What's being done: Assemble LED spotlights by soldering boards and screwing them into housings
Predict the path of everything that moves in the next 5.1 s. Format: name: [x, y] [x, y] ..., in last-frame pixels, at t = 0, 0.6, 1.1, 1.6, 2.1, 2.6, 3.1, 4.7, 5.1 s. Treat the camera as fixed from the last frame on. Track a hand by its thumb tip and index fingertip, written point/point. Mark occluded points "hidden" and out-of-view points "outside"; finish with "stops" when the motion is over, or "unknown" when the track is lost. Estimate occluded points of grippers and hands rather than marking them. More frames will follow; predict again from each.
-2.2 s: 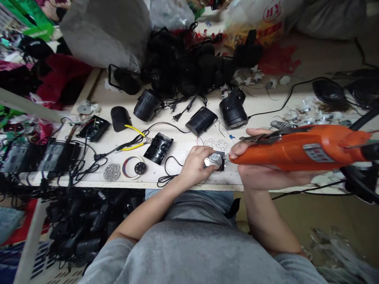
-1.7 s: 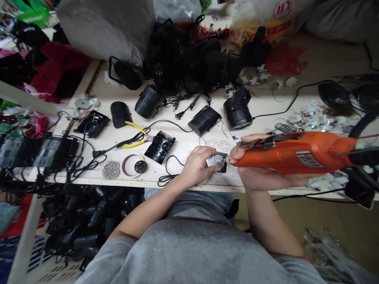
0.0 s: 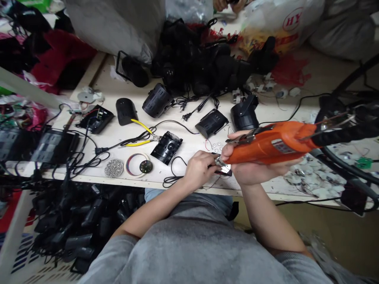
orange electric screwdriver: [271, 144] [310, 130] [323, 111] stops
white LED board: [224, 166] [222, 165] [222, 162] [222, 164] [222, 164] [222, 165] [220, 164] [218, 163] [217, 162]
small round silver motor: hidden [223, 163] [200, 181] [200, 181] [204, 182] hidden hidden [219, 163] [217, 163]
right hand: [305, 161]/[231, 138] [340, 137]/[284, 121] [224, 162]/[221, 157] [258, 184]/[256, 182] [199, 179]/[206, 182] [237, 170]/[228, 168] [234, 167]/[223, 167] [224, 165]/[220, 158] [219, 163]/[217, 162]

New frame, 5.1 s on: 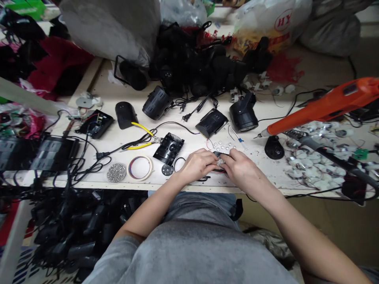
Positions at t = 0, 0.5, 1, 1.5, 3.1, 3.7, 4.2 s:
orange electric screwdriver: [323, 106] [323, 106] [358, 135] hidden [330, 145] [318, 141] hidden
white LED board: [220, 161] [227, 163] stops
small round silver motor: [220, 162] [226, 162] [226, 162] [228, 162] [226, 161] [226, 161] [229, 161]
left hand: [219, 167]/[216, 166] [223, 169]/[218, 166] [229, 178]/[219, 174] [235, 177]/[227, 176] [230, 165]/[223, 168] [230, 166]/[223, 168] [231, 168]/[226, 168]
right hand: [222, 161]/[220, 161] [290, 136]/[332, 119] unknown

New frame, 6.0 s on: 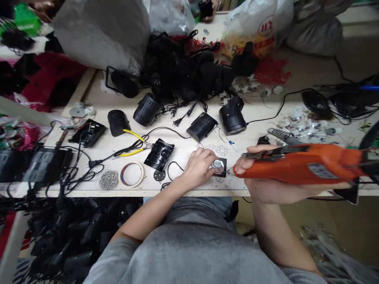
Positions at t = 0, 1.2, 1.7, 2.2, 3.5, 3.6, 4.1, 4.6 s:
orange electric screwdriver: [299, 164] [273, 164] [301, 149] [264, 130] stops
white LED board: [218, 166] [197, 156] [199, 157] [201, 157] [215, 168] stops
left hand: [218, 168]/[219, 160] [195, 159]/[198, 147] [193, 165]/[200, 149] [196, 152]/[200, 150] [210, 178]/[209, 173] [212, 183]/[212, 178] [167, 178]/[167, 178] [163, 181]/[157, 171]
right hand: [361, 185]/[255, 150] [316, 189]/[243, 153] [350, 168]/[259, 139] [271, 143]/[291, 128] [214, 173]/[213, 161] stops

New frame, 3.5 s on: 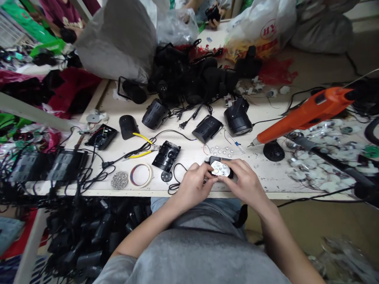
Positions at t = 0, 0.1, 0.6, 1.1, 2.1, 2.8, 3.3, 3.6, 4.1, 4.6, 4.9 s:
left hand: [215, 179]/[214, 174] [218, 183]/[217, 179] [173, 178]/[174, 178] [170, 182]/[164, 172] [169, 182]/[164, 173] [170, 181]/[164, 169] [169, 181]/[164, 169] [169, 181]/[165, 169] [169, 182]/[166, 170] stops
right hand: [219, 173]/[219, 162] [220, 172]/[220, 161] [222, 173]/[222, 160] [222, 174]/[220, 161] [221, 175]/[220, 161] [174, 173]/[176, 171] [162, 169]/[172, 170] [159, 170]/[171, 169] [159, 169]/[171, 169] [165, 169]/[171, 168] [171, 174]/[171, 177]

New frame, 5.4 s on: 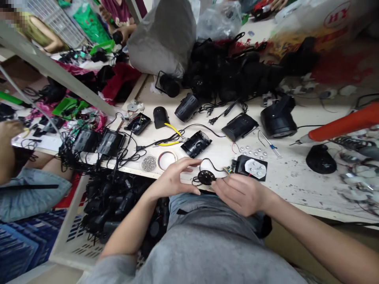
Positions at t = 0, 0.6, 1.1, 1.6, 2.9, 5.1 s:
orange electric screwdriver: [346, 125] [346, 125] outside [363, 177] outside outside
black perforated lens holder disc: [206, 177] [236, 180] [232, 172] [253, 176] [248, 181] [260, 168]
left hand: [202, 193]/[204, 163] [239, 195]/[250, 176] [239, 187]/[234, 166] [259, 185]/[255, 173] [250, 180]/[255, 182] [266, 179]/[267, 160]
right hand: [214, 192]/[206, 194] [317, 180]/[345, 173] [324, 137]/[351, 129] [302, 161]/[305, 159] [335, 189]/[358, 182] unknown

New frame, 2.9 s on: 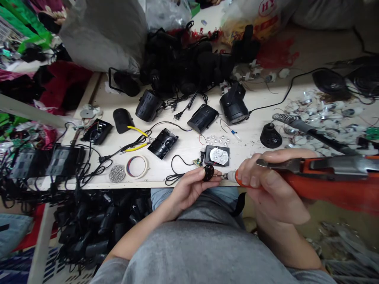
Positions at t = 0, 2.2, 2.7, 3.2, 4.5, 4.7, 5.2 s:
orange electric screwdriver: [317, 178] [325, 146] [312, 153] hidden hidden [272, 146] [309, 136]
black perforated lens holder disc: [208, 172] [219, 157] [221, 157] [221, 157] [216, 158] [215, 157] [208, 158]
left hand: [208, 171]/[215, 171] [226, 166]/[225, 148] [228, 166]/[226, 149] [225, 163]/[224, 150] [227, 168]/[221, 152] [227, 168]/[221, 149] [225, 168]/[216, 148]
right hand: [258, 169]/[270, 159] outside/[294, 146] [333, 156]/[292, 132] unknown

